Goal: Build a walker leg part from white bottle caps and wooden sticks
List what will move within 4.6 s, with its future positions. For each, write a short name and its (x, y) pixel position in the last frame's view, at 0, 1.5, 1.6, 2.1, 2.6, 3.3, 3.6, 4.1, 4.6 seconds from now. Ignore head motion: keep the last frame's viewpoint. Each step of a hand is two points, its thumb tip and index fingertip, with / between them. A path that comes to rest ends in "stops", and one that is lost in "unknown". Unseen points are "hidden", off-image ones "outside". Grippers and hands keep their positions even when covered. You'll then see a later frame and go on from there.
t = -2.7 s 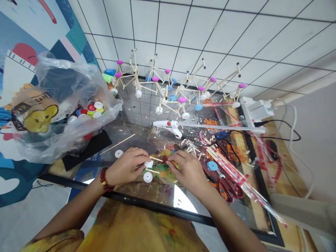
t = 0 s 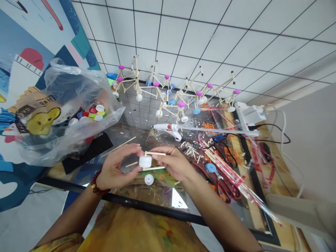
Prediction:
white bottle-cap wheel with wooden stick fork: (147, 162) (140, 140) (143, 138) (144, 143) stops
left hand: (138, 166)/(141, 150) (134, 144)/(136, 127) (137, 143)/(139, 126) (138, 147)/(141, 131) (139, 149)/(145, 135) (138, 147)/(144, 132) (138, 147)/(144, 133) (137, 148)/(143, 140) (138, 147)/(143, 142)
right hand: (152, 156)/(150, 153) (189, 164)/(188, 155) (199, 154)/(199, 159) (165, 149)/(162, 141) (153, 151)/(148, 146) (152, 149)/(148, 152) (153, 149)/(148, 152) (151, 149)/(148, 145) (153, 149)/(148, 150)

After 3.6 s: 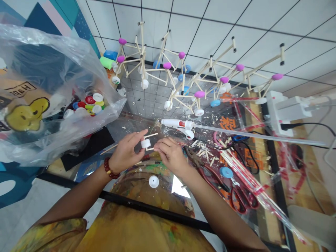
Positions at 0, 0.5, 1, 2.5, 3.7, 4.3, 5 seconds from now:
short wooden stick: (138, 165) (138, 165) (138, 165) (138, 165) (137, 161) (156, 170) (158, 141)
left hand: (142, 146)/(149, 131) (141, 147)/(147, 138) (142, 146)/(148, 140) (124, 153)/(127, 153) (136, 163)/(135, 166) (156, 171)/(156, 172) (142, 151)/(145, 133)
right hand: (159, 148)/(153, 152) (157, 149)/(153, 143) (159, 148)/(153, 149) (176, 159)/(174, 159) (160, 169)/(157, 171) (157, 172)/(157, 171) (161, 138)/(159, 134)

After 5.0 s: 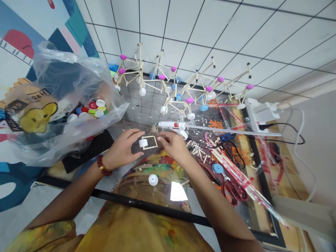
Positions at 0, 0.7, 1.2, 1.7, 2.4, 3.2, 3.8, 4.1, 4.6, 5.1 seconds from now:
right hand: (159, 139)/(157, 136) (161, 144)/(155, 141) (160, 143)/(154, 140) (161, 142)/(154, 139) (160, 145)/(154, 139) (161, 148)/(154, 141) (175, 137)/(177, 128) (170, 133)/(171, 128) (173, 139)/(170, 139) (170, 138)/(169, 137)

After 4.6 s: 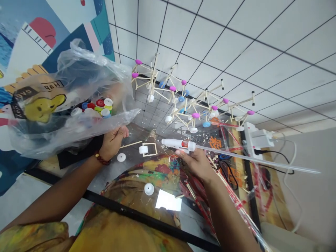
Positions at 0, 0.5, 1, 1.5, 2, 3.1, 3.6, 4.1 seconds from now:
white hot glue gun: (181, 145) (178, 144) (177, 144) (176, 143) (176, 143) (181, 153) (179, 155) (179, 155)
right hand: (176, 151)/(173, 149) (173, 148)/(170, 147) (173, 148)/(171, 146) (171, 147)/(169, 146) (172, 147)/(171, 146) (177, 158)/(175, 159) (176, 160)/(179, 165) (175, 159)/(176, 161)

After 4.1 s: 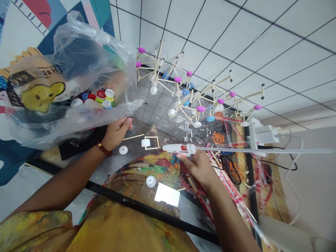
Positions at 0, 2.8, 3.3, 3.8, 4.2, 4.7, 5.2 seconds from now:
white hot glue gun: (182, 148) hidden hidden hidden (198, 146) (179, 127) (176, 126)

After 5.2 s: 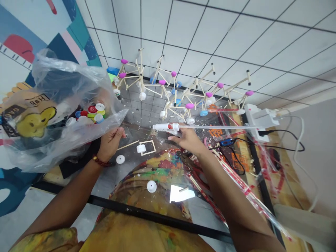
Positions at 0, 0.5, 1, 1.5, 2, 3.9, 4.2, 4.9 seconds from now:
small blue craft knife: (226, 142) (226, 142) (226, 142) (226, 142) (226, 142) hidden (249, 148) (155, 159)
left hand: (122, 129)/(124, 137) (127, 133)/(127, 133) (115, 164)/(115, 175) (141, 168)/(136, 183) (148, 175)/(141, 195) (125, 176)/(126, 175) (126, 174)/(127, 172) (123, 191)/(131, 187)
right hand: (169, 137)/(169, 131) (192, 164)/(185, 160) (175, 176)/(172, 179) (162, 181)/(156, 182) (156, 195)/(153, 191) unknown

